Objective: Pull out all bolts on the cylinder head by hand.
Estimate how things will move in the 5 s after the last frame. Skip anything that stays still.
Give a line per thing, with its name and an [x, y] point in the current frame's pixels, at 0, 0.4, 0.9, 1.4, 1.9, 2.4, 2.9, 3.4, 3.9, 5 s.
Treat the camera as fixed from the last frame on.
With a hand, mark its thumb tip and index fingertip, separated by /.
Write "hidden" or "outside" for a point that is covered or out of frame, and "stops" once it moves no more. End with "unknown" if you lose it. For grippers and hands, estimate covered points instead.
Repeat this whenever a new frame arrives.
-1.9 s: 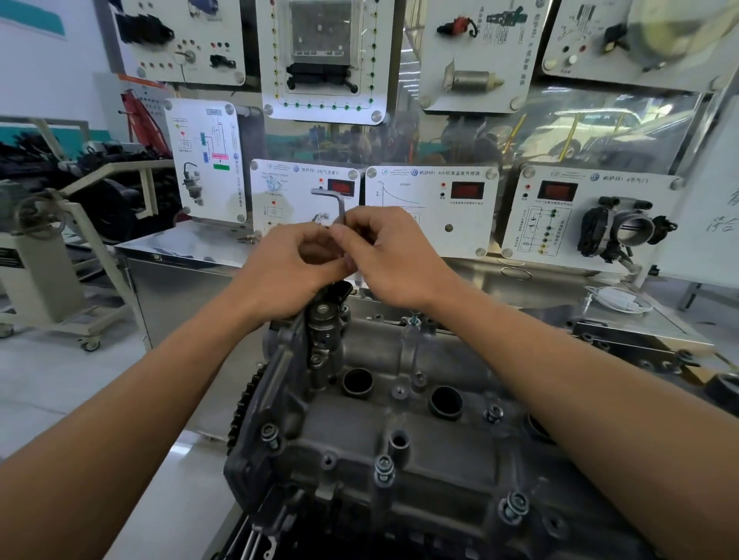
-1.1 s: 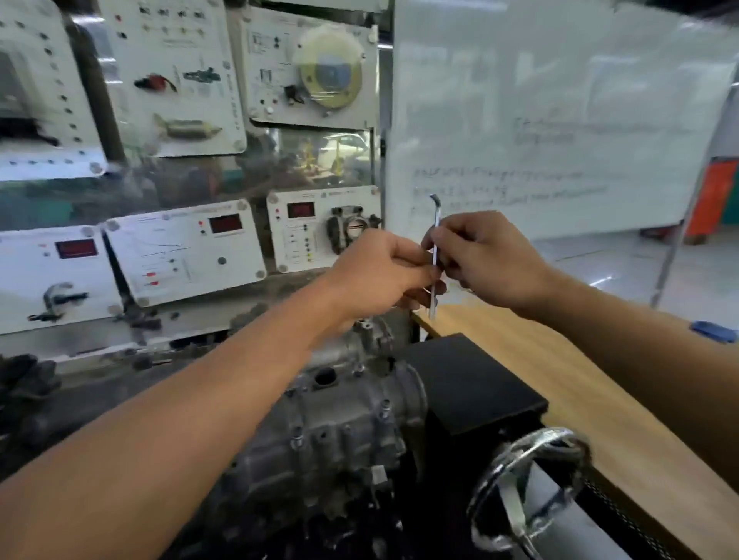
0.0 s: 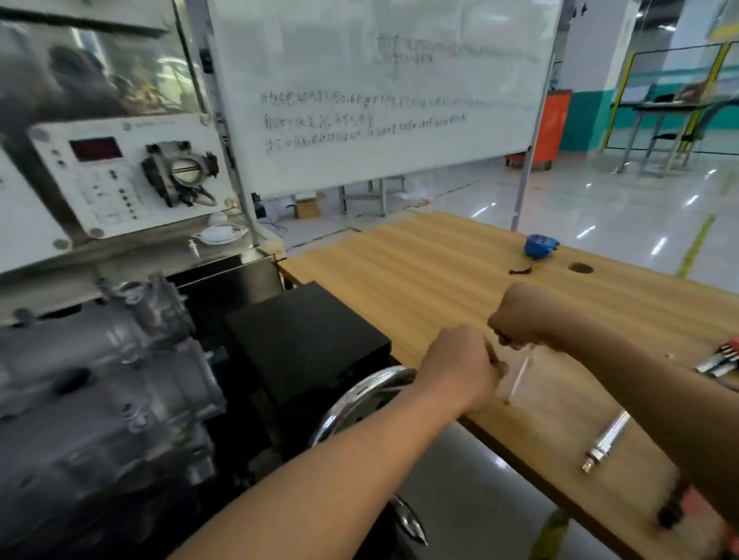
long dark bolt: [132, 412] [92, 411] [24, 408] outside outside outside outside outside outside hidden
left hand: [503, 362]/[494, 372] [308, 341]/[300, 345] [2, 487]/[20, 491] outside outside outside outside outside outside outside
right hand: [495, 323]/[501, 331] [229, 270]/[247, 299] [80, 446]/[97, 433] outside outside outside outside outside outside unknown

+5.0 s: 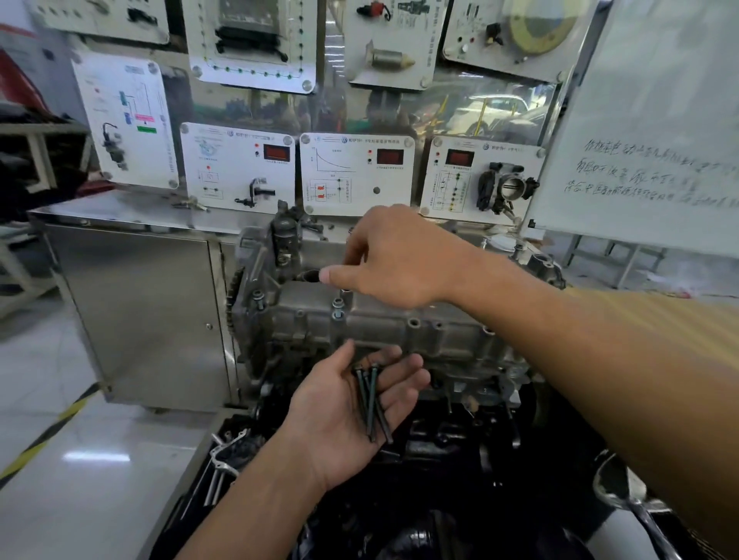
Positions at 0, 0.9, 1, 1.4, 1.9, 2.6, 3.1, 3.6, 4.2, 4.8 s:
long dark bolt: [372, 402] [348, 400] [345, 398] [348, 393] hidden hidden hidden hidden hidden hidden
long dark bolt: [337, 307] [336, 315] [336, 317] [337, 309] [325, 397] [312, 393] [297, 394] [296, 391] [298, 394] hidden
bunch of long dark bolts: [372, 402] [348, 400] [346, 399] [348, 394] [335, 399] [318, 395] [302, 395] [301, 394] [304, 396] [309, 345]
left hand: [351, 333]/[406, 356] [323, 331]/[380, 354] [320, 330]/[378, 353] [324, 326]/[379, 349] [316, 328]/[369, 344] [292, 331]/[348, 350] [280, 326]/[332, 349] [282, 324]/[331, 349] [286, 327]/[334, 349] [291, 288]/[331, 298]
right hand: [318, 268]/[360, 287] [319, 309]/[338, 307] [329, 311]/[334, 313] [332, 312]/[342, 311] [301, 360]/[327, 356] [277, 287]/[268, 301] [277, 281]/[283, 306] [265, 260]/[275, 281] [245, 259]/[267, 270] [356, 197]/[381, 198]

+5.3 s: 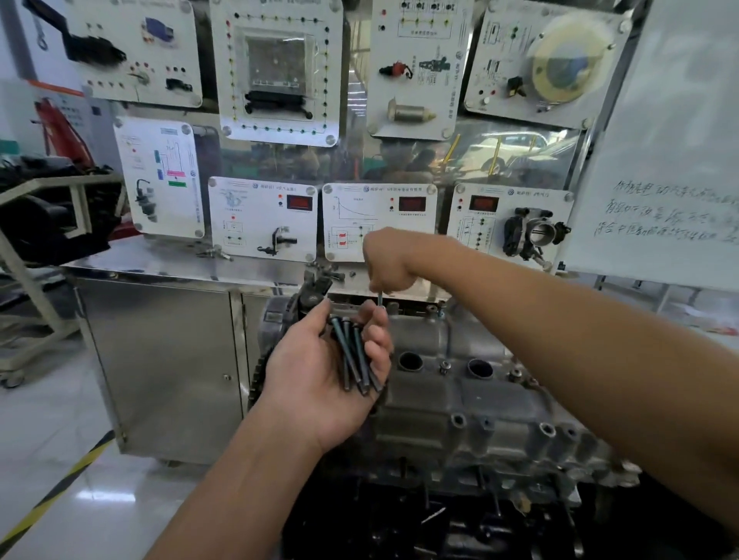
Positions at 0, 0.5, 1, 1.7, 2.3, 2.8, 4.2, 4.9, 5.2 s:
long dark bolt: [380, 298] [347, 336] [328, 353] [328, 352] [329, 351] hidden hidden hidden hidden
long dark bolt: hidden hidden hidden [325, 300] [329, 245] [340, 351] hidden hidden hidden
long dark bolt: [433, 311] [433, 311] [433, 311] [433, 311] [433, 311] hidden [433, 338] hidden hidden
bunch of long dark bolts: [353, 354] [361, 351] [341, 356] [341, 358] [342, 356] [351, 361] [444, 345] [454, 342] [476, 339]
left hand: [333, 298]/[378, 307] [346, 303]/[385, 298] [325, 309]/[364, 307] [326, 304]/[364, 316] [325, 303]/[361, 317] [343, 305]/[379, 309] [416, 304]/[479, 305] [418, 296]/[483, 301] [440, 293]/[511, 305]
right hand: [375, 282]/[383, 280] [333, 297]/[369, 308] [333, 300]/[336, 299] [337, 277]/[325, 283] [341, 222]/[339, 231] [315, 310]/[349, 330] [429, 303]/[437, 311] [495, 284]/[524, 297] [499, 307]/[531, 315]

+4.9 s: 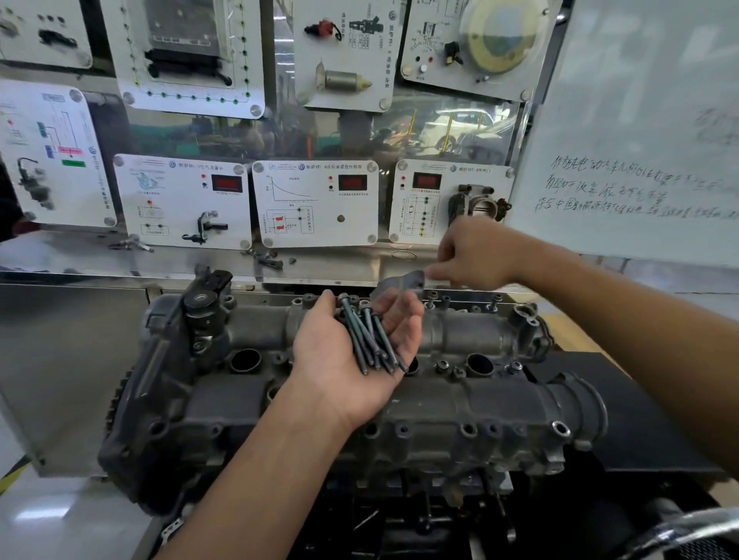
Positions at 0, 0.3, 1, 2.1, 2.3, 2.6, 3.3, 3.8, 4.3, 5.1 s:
long dark bolt: [445, 301] [433, 308] [402, 326] hidden hidden hidden hidden hidden hidden hidden
long dark bolt: [493, 307] [493, 307] [493, 307] [484, 255] [425, 316] hidden hidden hidden hidden hidden
long dark bolt: [514, 368] [514, 368] [514, 368] [514, 368] [514, 368] [514, 368] hidden hidden [510, 332] [340, 372]
bunch of long dark bolts: [371, 337] [395, 331] [398, 333] [406, 330] [416, 340] [411, 343] [481, 396] [475, 391] [457, 396] [357, 382]
left hand: [332, 286]/[400, 289] [357, 282]/[430, 292] [371, 280]/[434, 285] [376, 279]/[431, 285] [394, 284]/[444, 287] [399, 286]/[441, 292] [458, 322]/[522, 354] [453, 324]/[515, 355] [430, 329]/[492, 352] [338, 318]/[387, 329]
right hand: [422, 267]/[453, 279] [427, 292]/[459, 299] [386, 298]/[406, 305] [461, 203]/[489, 236] [381, 265]/[407, 294] [359, 267]/[381, 259] [500, 356]/[540, 364] [509, 356]/[537, 364] [514, 306]/[505, 307] [413, 319]/[419, 316]

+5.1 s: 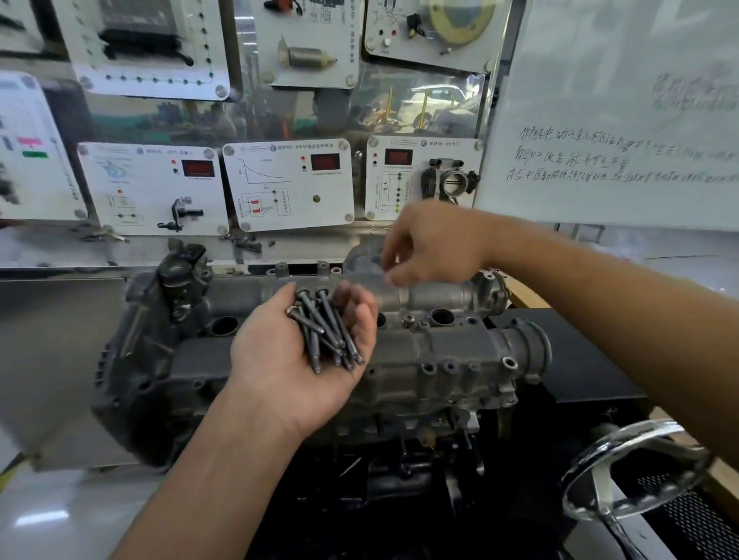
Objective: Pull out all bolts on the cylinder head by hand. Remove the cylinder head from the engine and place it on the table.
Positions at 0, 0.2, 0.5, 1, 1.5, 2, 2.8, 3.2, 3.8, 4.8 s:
long dark bolt: [309, 324] [294, 326] [307, 324] hidden hidden hidden hidden hidden hidden hidden
long dark bolt: hidden [403, 324] [402, 312] [319, 344] hidden hidden hidden hidden hidden hidden
long dark bolt: hidden hidden hidden hidden [338, 330] [332, 356] hidden hidden hidden hidden
bunch of long dark bolts: [326, 331] [311, 333] [326, 333] [322, 354] [287, 384] [337, 378] outside outside outside outside
left hand: [307, 277]/[348, 281] [287, 282]/[334, 283] [298, 282]/[345, 285] [314, 295]/[349, 297] [273, 316]/[306, 333] [327, 309]/[361, 328] outside outside outside [148, 300]/[120, 294]
right hand: [378, 277]/[384, 276] [390, 322]/[412, 318] [398, 298]/[398, 299] [291, 317]/[306, 306] [330, 327]/[353, 322] [320, 317]/[323, 328] outside outside outside [469, 284]/[502, 284]

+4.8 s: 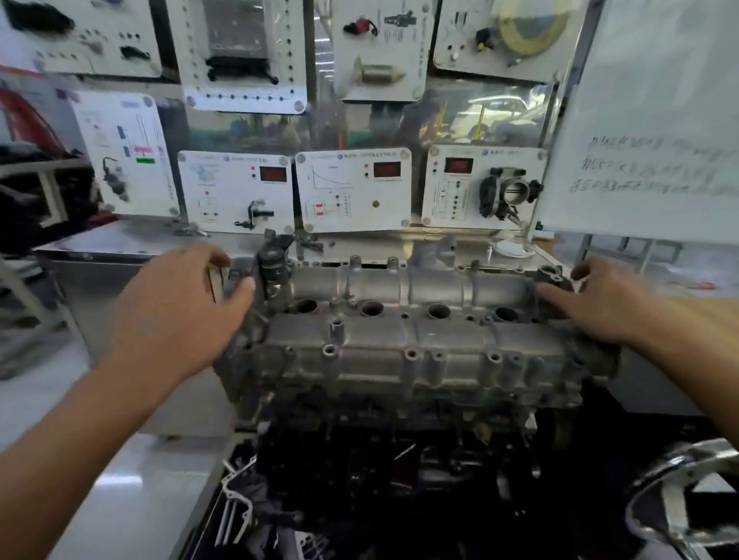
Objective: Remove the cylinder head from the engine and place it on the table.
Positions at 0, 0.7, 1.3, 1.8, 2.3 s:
grey metal cylinder head: [404, 329] [420, 326] [420, 270] [699, 299] outside
left hand: [255, 274]/[232, 268] [281, 285]/[264, 299] unknown
right hand: [534, 284]/[568, 287] [513, 259]/[552, 282] [576, 181]/[603, 199] outside outside

